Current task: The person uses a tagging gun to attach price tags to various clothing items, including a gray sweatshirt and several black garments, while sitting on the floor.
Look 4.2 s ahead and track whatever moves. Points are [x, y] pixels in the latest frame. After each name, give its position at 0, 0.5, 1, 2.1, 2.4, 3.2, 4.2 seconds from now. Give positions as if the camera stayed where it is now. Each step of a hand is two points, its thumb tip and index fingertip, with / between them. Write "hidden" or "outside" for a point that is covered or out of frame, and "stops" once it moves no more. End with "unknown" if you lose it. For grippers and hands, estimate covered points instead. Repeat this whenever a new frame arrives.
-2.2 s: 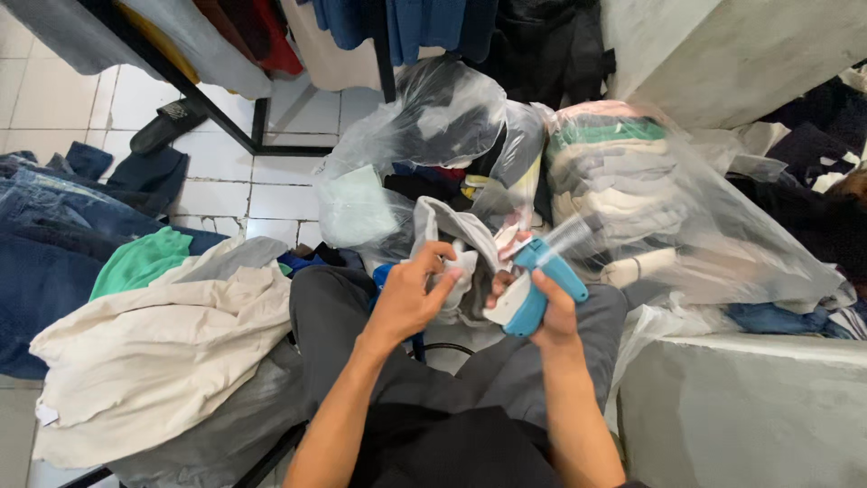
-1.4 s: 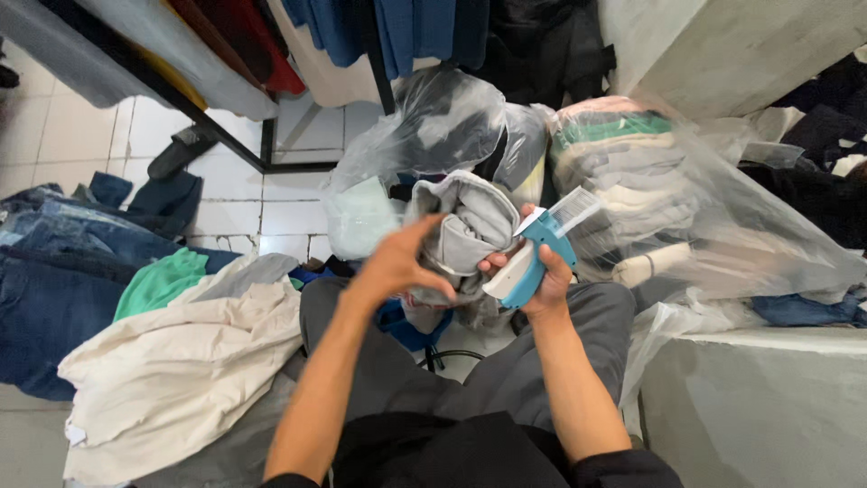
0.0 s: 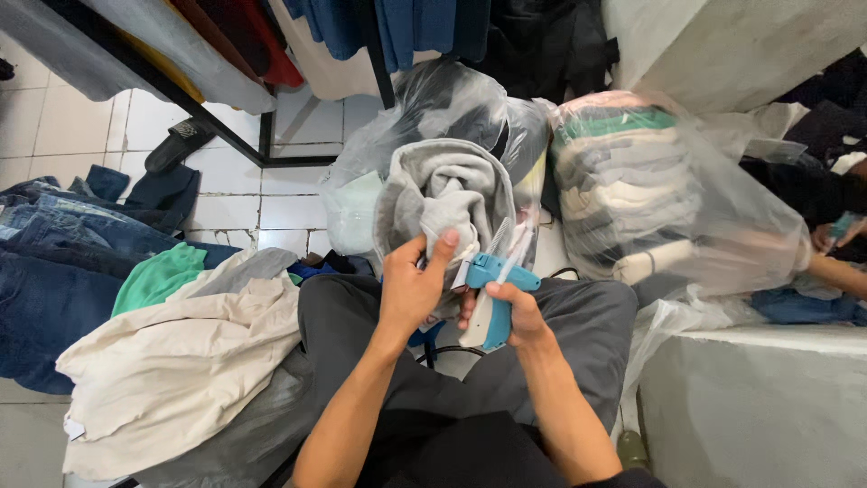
blue and white tagging gun: [496, 293] [495, 295] [500, 294] [516, 298] [512, 283] [511, 268] [543, 226]
gray sweatshirt with red lettering: [444, 217] [443, 219] [450, 224] [462, 234] [461, 223] [460, 231] [449, 216]
white price tag: [462, 271] [472, 272] [480, 269] [485, 285] [483, 256] [483, 227] hidden
small stack of white tags: hidden hidden [426, 273] hidden hidden hidden [391, 232]
left hand: [453, 237]/[435, 274] [450, 237]/[432, 274] [465, 251]/[446, 279] [490, 298]/[472, 299] [481, 259]/[456, 267] [479, 233]/[463, 240] [441, 254]/[431, 254]
right hand: [487, 283]/[465, 299] [489, 289]/[469, 293] [494, 291]/[477, 292] [492, 317]/[482, 310] [487, 279]/[478, 291] [504, 229]/[491, 266] [497, 247]/[530, 186]

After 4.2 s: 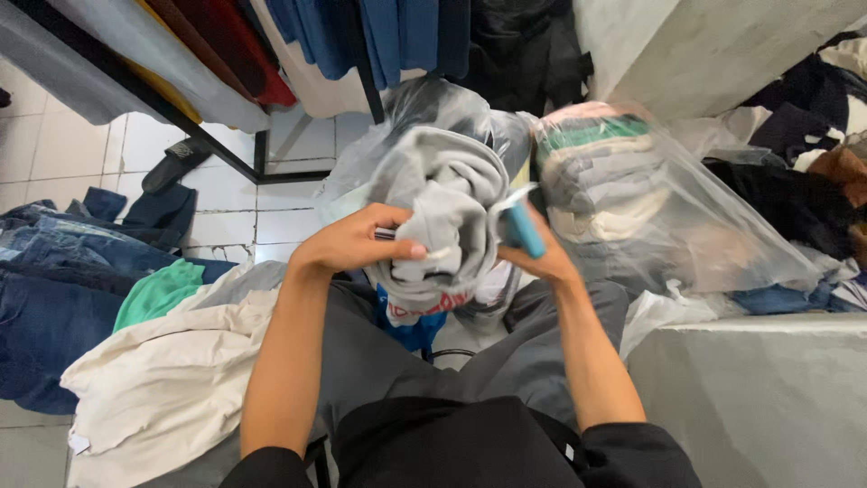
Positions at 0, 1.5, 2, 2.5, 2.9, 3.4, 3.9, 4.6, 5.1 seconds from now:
blue and white tagging gun: [523, 226] [570, 179] [587, 140] [603, 112] [597, 114] [596, 113] [597, 113] [506, 234] [534, 276]
gray sweatshirt with red lettering: [436, 220] [465, 246] [463, 234] [465, 194] [455, 208] [458, 210] [459, 204] [398, 245] [106, 304]
left hand: [430, 251]/[421, 252] [389, 241]/[377, 231] [370, 166]/[353, 177] [368, 141]/[340, 155] [368, 135]/[335, 158] [369, 139]/[347, 137] [370, 139]/[354, 137] [365, 215]/[366, 196] outside
right hand: [482, 248]/[509, 191] [534, 205]/[551, 186] [575, 172]/[546, 137] [570, 139]/[595, 131] [565, 142]/[583, 135] [566, 141]/[584, 133] [565, 142]/[583, 133] [490, 253]/[496, 251] [509, 290]/[521, 290]

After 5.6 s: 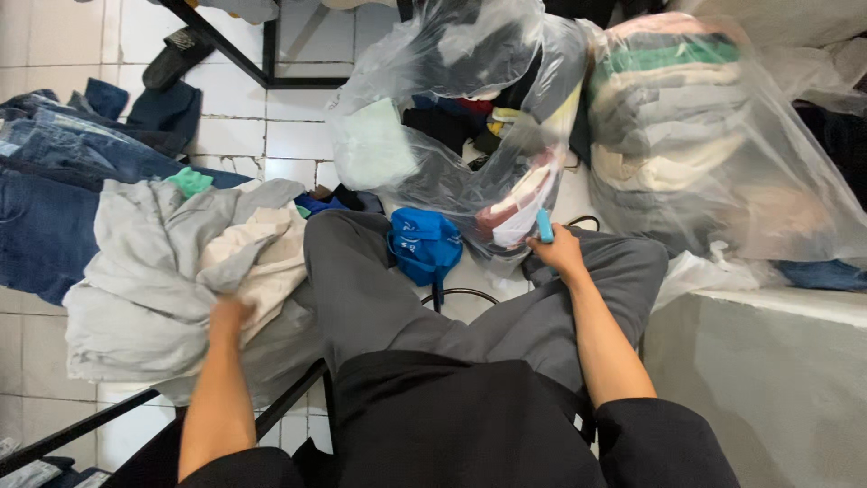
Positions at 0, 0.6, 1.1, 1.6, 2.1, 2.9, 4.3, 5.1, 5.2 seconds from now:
blue and white tagging gun: [545, 226] [515, 224] [513, 216] [507, 226] [513, 217] [529, 225] [589, 193] hidden hidden
black garment: [436, 127] [436, 127] [436, 127] [436, 127] [436, 127] [436, 127] [436, 127] [432, 141] [433, 147]
white price tag: hidden hidden [474, 219] [476, 217] [472, 212] [477, 189] [572, 166] hidden hidden
small stack of white tags: hidden [457, 243] [464, 233] [449, 235] [448, 219] [434, 208] hidden hidden hidden
left hand: [264, 301]/[241, 305] [464, 234]/[455, 201] [466, 209]/[477, 231] [473, 224]/[470, 220] [469, 210]/[469, 205] [477, 195]/[471, 189] [443, 209]/[449, 213] [466, 165]/[432, 165] [443, 169]/[437, 165]
right hand: [527, 238]/[544, 235] [475, 233]/[486, 225] [470, 221]/[487, 217] [466, 219]/[484, 218] [471, 212]/[481, 204] [511, 213]/[490, 230] [578, 182]/[565, 174] [598, 204]/[579, 191] [602, 208]/[581, 192]

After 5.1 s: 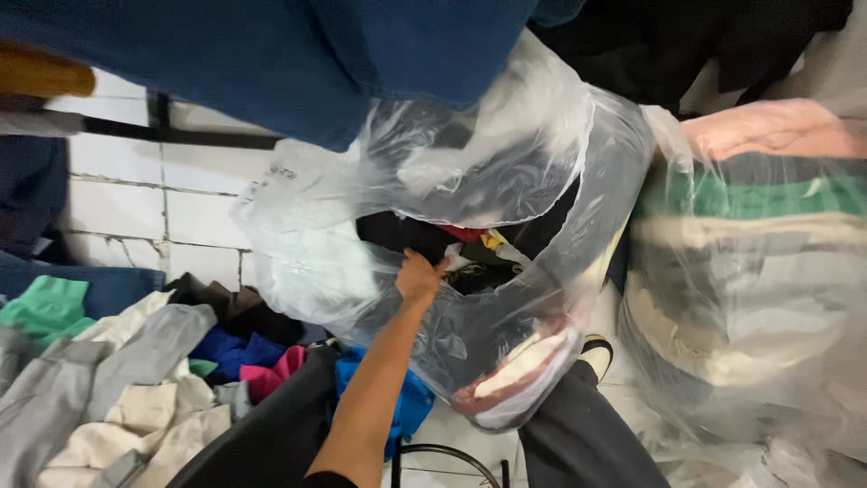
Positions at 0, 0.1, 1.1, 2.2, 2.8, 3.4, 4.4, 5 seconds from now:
black garment: [404, 235] [404, 241] outside hidden outside outside outside outside
left hand: [450, 260]/[405, 249] [420, 259]/[412, 251] outside outside outside outside outside outside
right hand: [643, 465]/[614, 439] [649, 475]/[618, 436] outside unknown

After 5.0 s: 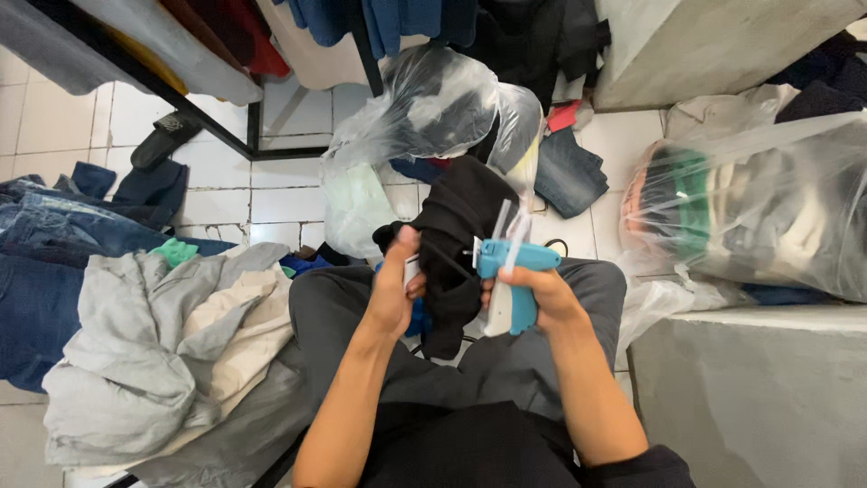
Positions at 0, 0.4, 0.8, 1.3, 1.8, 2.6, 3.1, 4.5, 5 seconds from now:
blue and white tagging gun: [512, 275] [511, 256] [507, 254] [506, 261] [508, 273] [517, 272] [521, 279] [524, 268] [523, 242]
black garment: [454, 244] [446, 231] [445, 230] [442, 227] [449, 238] [460, 236] [463, 240] [456, 234] [460, 249]
white price tag: [477, 252] [469, 234] [462, 232] [460, 239] [477, 252] [478, 257] [488, 270] [476, 244] [480, 224]
small stack of white tags: [410, 270] [405, 244] [402, 243] [404, 252] [411, 260] [413, 262] [422, 268] hidden hidden
left hand: [416, 235]/[422, 255] [441, 237]/[436, 235] [436, 240]/[431, 237] [441, 245]/[437, 239] [455, 255]/[448, 250] [460, 260]/[446, 253] [471, 274]/[468, 257] [464, 257]/[457, 249] [472, 232]/[471, 224]
right hand: [500, 276]/[492, 276] [494, 252]/[488, 266] [487, 251]/[478, 264] [481, 259]/[480, 270] [505, 275]/[489, 288] [501, 291]/[493, 295] [501, 296]/[512, 304] [508, 245]/[495, 276] [498, 223]/[500, 247]

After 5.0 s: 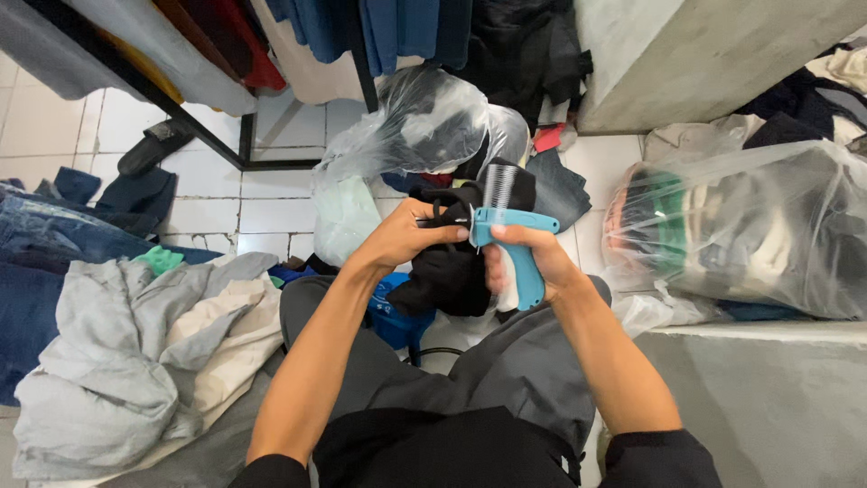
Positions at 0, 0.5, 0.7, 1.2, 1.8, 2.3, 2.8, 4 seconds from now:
blue and white tagging gun: [513, 245] [518, 240] [521, 245] [530, 248] [609, 244] [545, 234] [581, 207] [557, 131]
black garment: [454, 251] [454, 251] [452, 254] [449, 253] [439, 236] [450, 246] [461, 209] [438, 198]
white price tag: [473, 228] [479, 222] [482, 221] [476, 221] [448, 240] [423, 256] [404, 234] [405, 130]
left hand: [465, 234]/[465, 227] [470, 228]/[469, 223] [475, 225]/[471, 224] [459, 209]/[460, 215] [409, 198]/[413, 208] [450, 207]/[454, 193] [406, 235]/[409, 235] [315, 97]/[302, 93]
right hand: [490, 226]/[492, 249] [502, 221]/[502, 252] [505, 225]/[491, 254] [513, 226]/[500, 257] [603, 218]/[583, 239] [501, 257]/[505, 226] [513, 214]/[504, 190] [516, 161]/[541, 164]

